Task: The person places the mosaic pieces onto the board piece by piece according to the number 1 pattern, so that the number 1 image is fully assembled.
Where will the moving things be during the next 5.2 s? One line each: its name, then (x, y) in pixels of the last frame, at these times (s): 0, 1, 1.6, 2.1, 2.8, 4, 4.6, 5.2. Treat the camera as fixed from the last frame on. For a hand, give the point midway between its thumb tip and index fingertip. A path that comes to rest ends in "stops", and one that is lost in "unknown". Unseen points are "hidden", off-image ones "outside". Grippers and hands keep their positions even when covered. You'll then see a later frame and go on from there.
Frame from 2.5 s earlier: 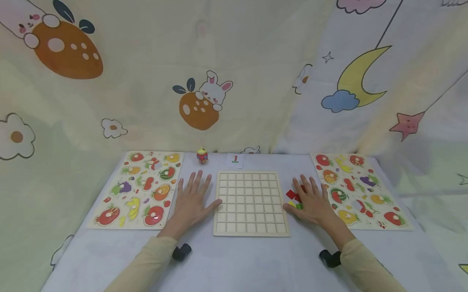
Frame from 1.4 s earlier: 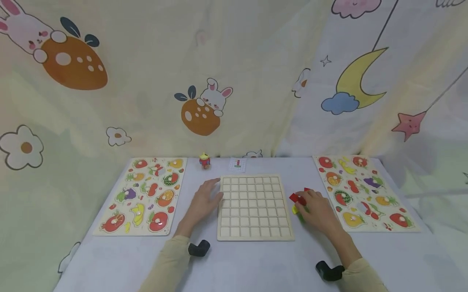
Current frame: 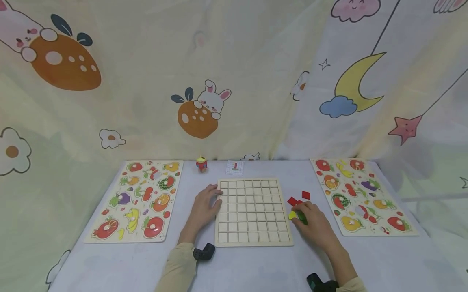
yellow square tile: (292, 215) (286, 209) (267, 199) (254, 195) (241, 192) stops
right hand: (294, 218) (290, 206) (271, 195) (258, 192) (245, 188) (256, 191) (295, 190) (305, 194)

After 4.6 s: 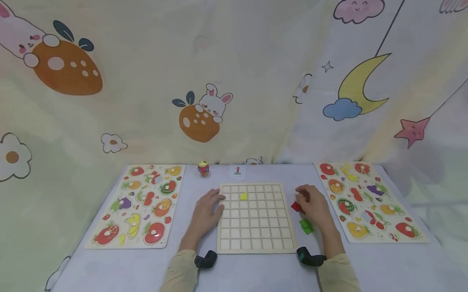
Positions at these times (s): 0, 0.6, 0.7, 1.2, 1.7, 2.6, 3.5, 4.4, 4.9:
red square tile: (307, 199) (311, 198) (311, 198) (310, 198) (308, 195) (291, 192) (275, 194) (262, 194) (258, 196)
right hand: (299, 194) (309, 198) (309, 198) (308, 198) (304, 195) (288, 192) (276, 188) (265, 192) (261, 194)

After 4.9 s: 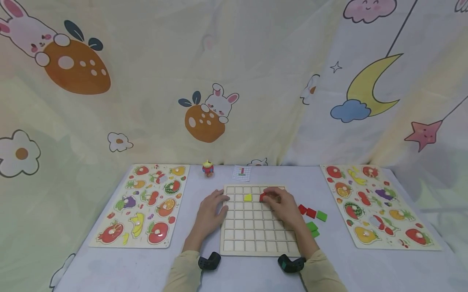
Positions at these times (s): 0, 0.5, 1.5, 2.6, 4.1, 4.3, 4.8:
right hand: (266, 195) (263, 197) (261, 197) (285, 198) (302, 208) (302, 206) (302, 204)

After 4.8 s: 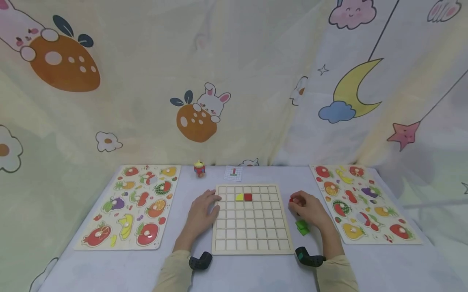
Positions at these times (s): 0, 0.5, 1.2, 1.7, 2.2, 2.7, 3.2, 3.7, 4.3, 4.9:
red square tile: (293, 200) (288, 200) (280, 200) (273, 200) (266, 200) (257, 202) (252, 205) stops
right hand: (292, 202) (290, 201) (282, 201) (274, 202) (268, 201) (259, 203) (255, 205) stops

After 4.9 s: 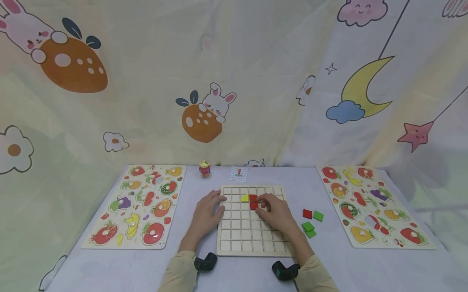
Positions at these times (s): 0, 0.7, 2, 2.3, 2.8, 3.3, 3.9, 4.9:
red square tile: (307, 214) (307, 214) (306, 211) (306, 212) (305, 212) (302, 207) (293, 206) (279, 206)
right hand: (258, 207) (264, 207) (304, 211) (304, 214) (303, 215) (300, 209) (292, 207) (280, 207)

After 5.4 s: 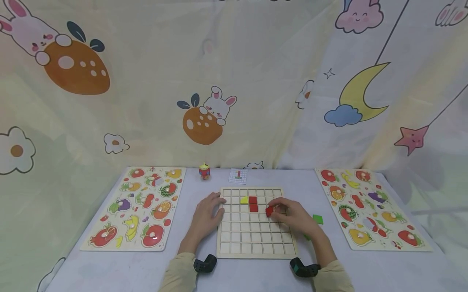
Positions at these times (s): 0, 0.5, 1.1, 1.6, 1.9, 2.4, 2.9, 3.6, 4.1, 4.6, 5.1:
red square tile: (270, 211) (263, 214) (258, 216) (256, 216) stops
green square tile: (307, 229) (307, 229) (307, 229) (307, 229) (307, 229) (307, 229) (306, 228) (306, 226) (306, 226) (305, 224) (294, 222)
right hand: (271, 213) (265, 215) (262, 217) (260, 218) (259, 218) (259, 218) (274, 211) (301, 227) (304, 228) (302, 226) (291, 223)

